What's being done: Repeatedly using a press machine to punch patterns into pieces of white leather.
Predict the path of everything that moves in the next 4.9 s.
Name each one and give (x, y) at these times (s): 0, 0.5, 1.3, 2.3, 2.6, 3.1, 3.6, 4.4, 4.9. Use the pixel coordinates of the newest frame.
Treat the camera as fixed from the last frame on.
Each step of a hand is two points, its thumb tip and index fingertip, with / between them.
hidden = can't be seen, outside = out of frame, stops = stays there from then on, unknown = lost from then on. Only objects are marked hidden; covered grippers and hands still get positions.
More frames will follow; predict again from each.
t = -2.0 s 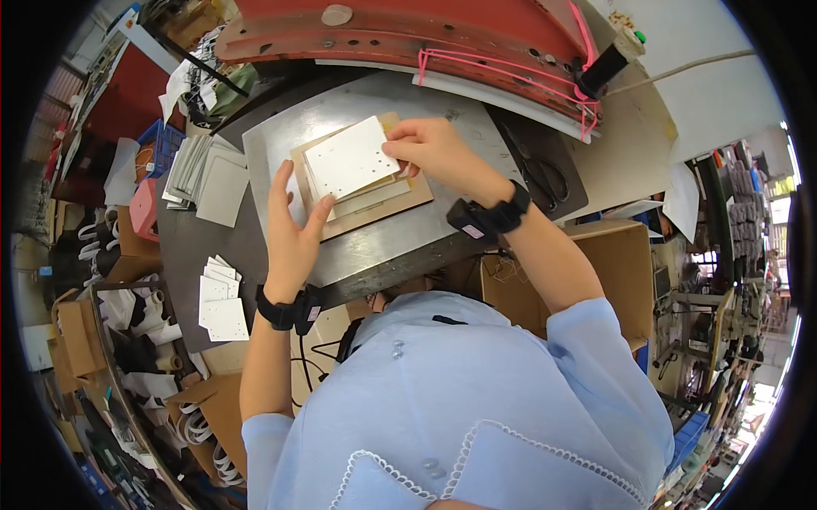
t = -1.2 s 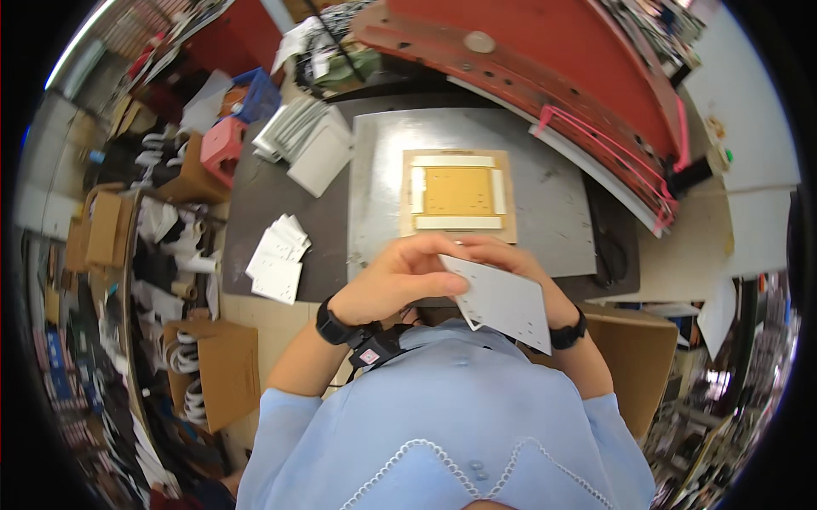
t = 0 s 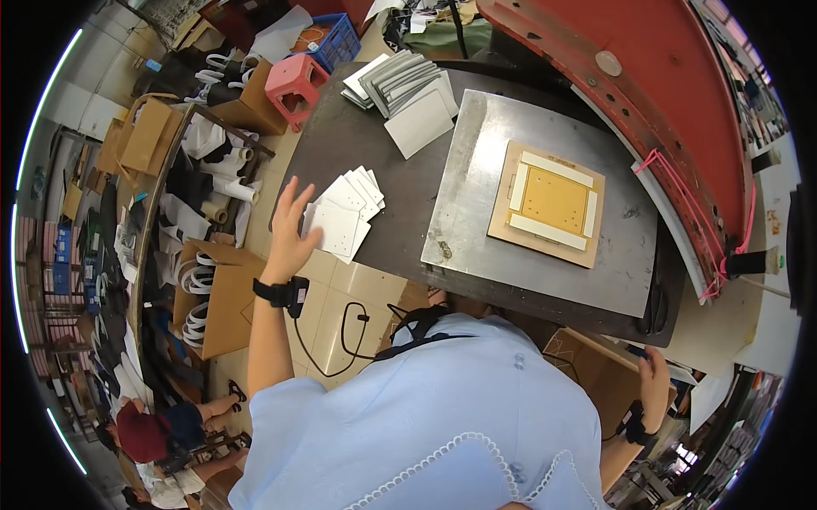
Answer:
white leather piece: (419, 125) (419, 125) (420, 122) (579, 206) (568, 199) (567, 203) (573, 204) (587, 221) (587, 221)
red press swing arm: (657, 96) (657, 96) (657, 96) (657, 96) (657, 96) (657, 96) (657, 96) (656, 106) (669, 134)
left hand: (321, 233)/(311, 187) (349, 257)/(333, 190) (405, 133)/(386, 140) (512, 217)/(517, 192) (518, 214)/(526, 190) (520, 213)/(531, 179) (520, 214)/(531, 178) (490, 188)/(493, 160) (573, 351)/(597, 339)
right hand: (644, 363)/(649, 351) (560, 327)/(552, 300) (594, 306)/(592, 292) (596, 222)/(592, 215) (581, 214)/(579, 207) (578, 220)/(579, 210) (578, 226)/(580, 213) (754, 245)/(765, 244) (721, 290)/(746, 274)

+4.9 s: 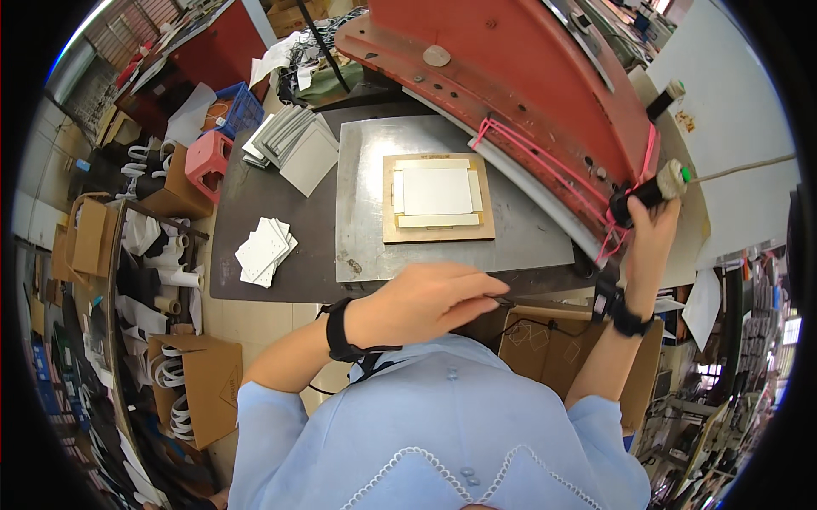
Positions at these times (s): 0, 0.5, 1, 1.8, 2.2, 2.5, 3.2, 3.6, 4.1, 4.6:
white leather piece: (437, 191) (437, 191) (437, 191) (437, 191) (437, 191) (437, 189) (437, 189) (436, 192) (348, 160) (242, 250)
red press swing arm: (530, 89) (505, 127) (483, 139) (480, 138) (515, 118) (529, 96) (520, 75) stops
thin white leather trim frame: hidden hidden hidden hidden hidden hidden hidden (446, 241) (438, 244) (584, 346)
left hand: (486, 308)/(504, 287) (548, 320)/(531, 184) (324, 253)/(364, 217) (408, 320)/(445, 223) (490, 272)/(502, 223) (410, 206)/(400, 177) (414, 208)/(401, 171) (412, 213)/(410, 186) (338, 193)/(343, 175) (223, 255)/(214, 241)
right hand: (635, 197)/(657, 171) (703, 159)/(692, 140) (676, 174)/(653, 162) (684, 163)/(665, 153) (690, 195)/(668, 165) (641, 194)/(660, 172) (462, 200)/(471, 188) (467, 210)/(467, 196) (481, 238)/(474, 229) (610, 345)/(612, 339)

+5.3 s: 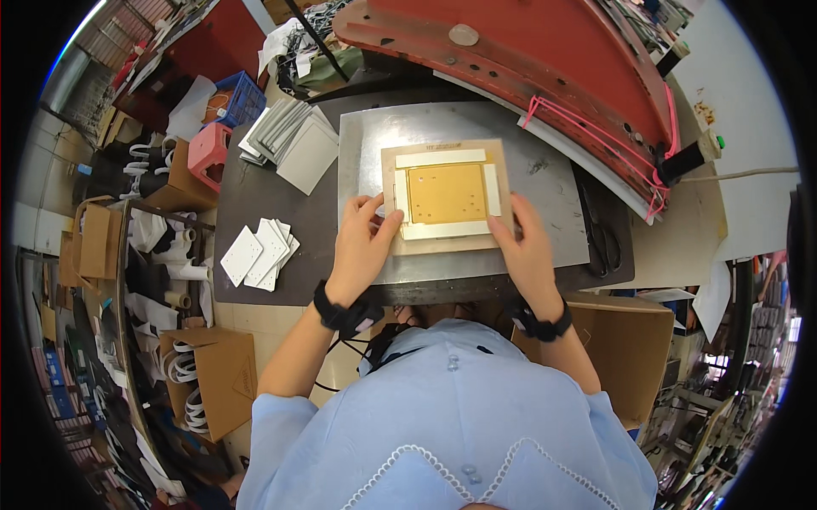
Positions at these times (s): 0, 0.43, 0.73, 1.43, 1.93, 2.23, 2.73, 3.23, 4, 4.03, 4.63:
wooden cutting die with yellow center: (447, 195) (446, 278) (443, 281) (475, 227) (584, 185) (578, 206) (542, 260) (632, 242) (633, 235) (629, 231) (616, 210)
left hand: (397, 215)/(383, 193) (398, 308)/(379, 274) (400, 320)/(380, 287) (407, 274)/(404, 218) (475, 272)/(487, 252) (415, 247)/(415, 226) (417, 241)/(418, 215) (476, 313)/(486, 280) (556, 288)/(576, 266) (560, 285)/(576, 263) (564, 283)/(574, 265)
right hand: (495, 220)/(506, 197) (499, 305)/(507, 279) (499, 312)/(510, 279) (531, 276)/(506, 262) (565, 268)/(527, 238) (591, 274)/(576, 251) (584, 298)/(575, 287) (615, 302)/(588, 277) (589, 283)/(572, 273) (588, 281)/(572, 274) (581, 279)/(555, 264)

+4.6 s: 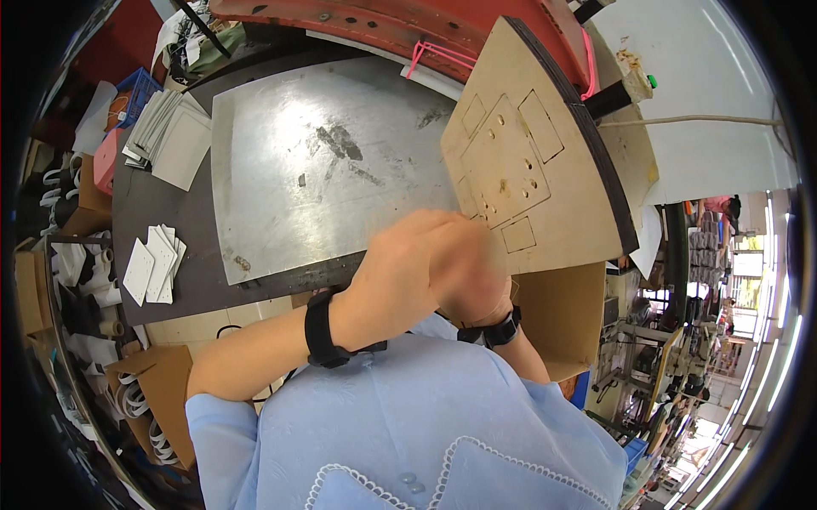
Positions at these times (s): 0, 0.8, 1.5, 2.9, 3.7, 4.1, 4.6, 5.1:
wooden cutting die with yellow center: (526, 159) (532, 159) (352, 255) (324, 197) (320, 113) (328, 115) (336, 116) (340, 115)
left hand: (467, 249)/(476, 227) (469, 283)/(491, 248) (306, 299)/(313, 292) (255, 236)/(259, 213) (226, 97)/(248, 98) (232, 107)/(259, 109) (238, 111)/(266, 112) (237, 115)/(268, 118)
right hand: (491, 240)/(458, 225) (496, 236)/(460, 219) (417, 280)/(412, 269) (412, 208)/(391, 215) (419, 74)/(388, 100) (410, 191)/(421, 158) (417, 152)/(401, 149) (293, 183)/(282, 154)

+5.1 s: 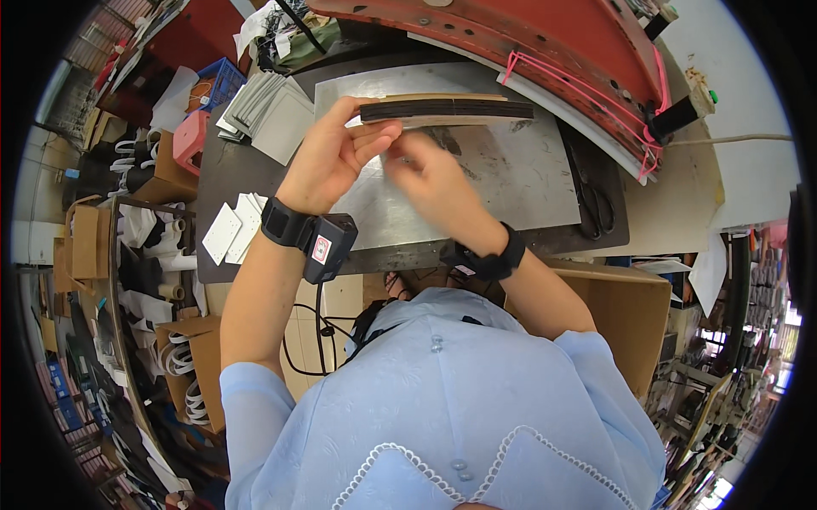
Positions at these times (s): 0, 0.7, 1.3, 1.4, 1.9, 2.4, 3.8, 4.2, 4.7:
white leather piece: (281, 127) (281, 127) (281, 127) (281, 127) (281, 127) (281, 127) (284, 130) (293, 155) (464, 157)
wooden cutting die with yellow center: (446, 110) (433, 108) (428, 113) (428, 114) (424, 133) (432, 157) (417, 129) stops
left hand: (352, 97)/(379, 104) (349, 95)/(371, 100) (347, 101)/(372, 102) (348, 101)/(372, 101) (348, 145)/(359, 132) (364, 191)/(367, 185) (269, 143)/(252, 152) (270, 167)/(271, 164) (389, 198)/(371, 154)
right hand: (399, 165)/(390, 139) (414, 177)/(424, 147) (363, 285)/(356, 241) (372, 224)/(382, 184) (516, 269)/(524, 241) (480, 229)/(491, 201) (505, 212)/(503, 194) (523, 209)/(518, 194) (501, 177)/(496, 181)

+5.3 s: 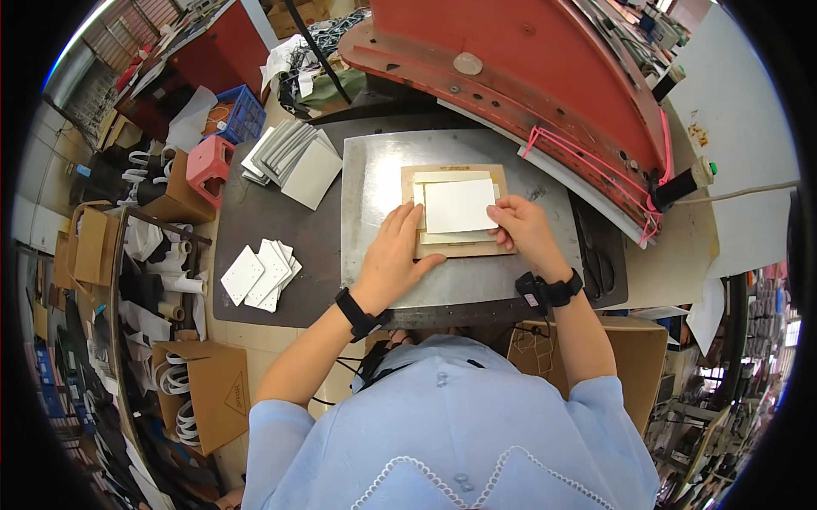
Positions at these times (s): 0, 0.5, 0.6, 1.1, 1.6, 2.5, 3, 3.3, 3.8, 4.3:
red press swing arm: (532, 76) (532, 76) (532, 76) (532, 76) (534, 79) (546, 142) (508, 162) (504, 165) (496, 173) (529, 150)
left hand: (439, 258)/(421, 209) (439, 259)/(429, 211) (439, 259)/(428, 211) (439, 261)/(431, 212) (403, 250)/(392, 208) (591, 357)/(614, 265) (393, 338)/(452, 290) (352, 336)/(387, 303) (347, 340)/(404, 303) (573, 365)/(588, 261)
right hand: (491, 209)/(490, 212) (487, 209)/(488, 203) (489, 211)/(491, 201) (485, 219)/(485, 208) (683, 179)/(706, 177) (702, 251)/(710, 222) (717, 201)/(688, 176) (694, 211)/(673, 202) (692, 210)/(670, 201) (729, 210)/(715, 184)

